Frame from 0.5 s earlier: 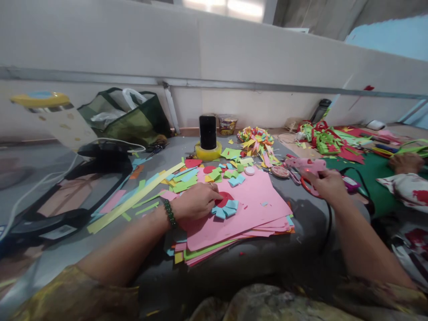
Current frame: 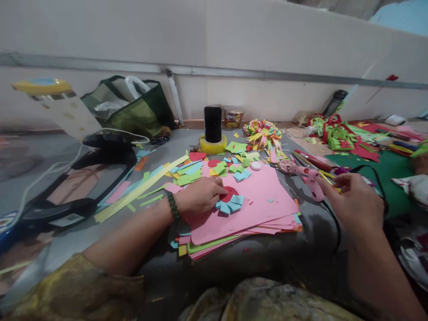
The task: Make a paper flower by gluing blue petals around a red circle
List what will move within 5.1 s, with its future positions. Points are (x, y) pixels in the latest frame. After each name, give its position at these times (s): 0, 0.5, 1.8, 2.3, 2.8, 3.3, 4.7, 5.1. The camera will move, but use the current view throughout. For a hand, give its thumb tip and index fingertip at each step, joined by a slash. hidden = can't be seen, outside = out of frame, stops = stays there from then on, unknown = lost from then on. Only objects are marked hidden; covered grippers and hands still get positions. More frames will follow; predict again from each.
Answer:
pink hot glue gun: (312, 182) (293, 186) (293, 186) (290, 184) (328, 169) (314, 181) (318, 180) (318, 180)
folded blue paper petal: (241, 175) (241, 175) (241, 175) (241, 175) (241, 175) (241, 175) (234, 167) (244, 153)
left hand: (219, 194)/(226, 202) (217, 195)/(225, 203) (217, 197)/(225, 205) (218, 194)/(227, 203) (218, 194)/(226, 204) (218, 195)/(227, 203) (225, 181)/(227, 164) (213, 168)/(216, 170)
right hand: (310, 177)/(324, 183) (244, 206)/(242, 199) (246, 198)/(234, 201) (298, 192)/(294, 181) (322, 182)/(324, 181) (314, 190)/(314, 191) (235, 170)/(231, 165) (244, 158)/(243, 151)

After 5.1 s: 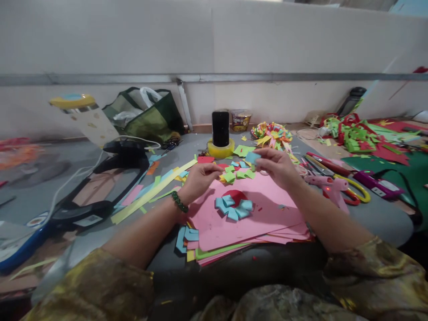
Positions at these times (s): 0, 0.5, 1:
folded blue paper petal: (252, 158) (249, 179) (244, 198)
left hand: (221, 173)/(224, 175) (217, 181)/(228, 184) (222, 200)/(236, 207)
right hand: (253, 163)/(252, 156) (251, 176)/(248, 172) (242, 194)/(241, 196)

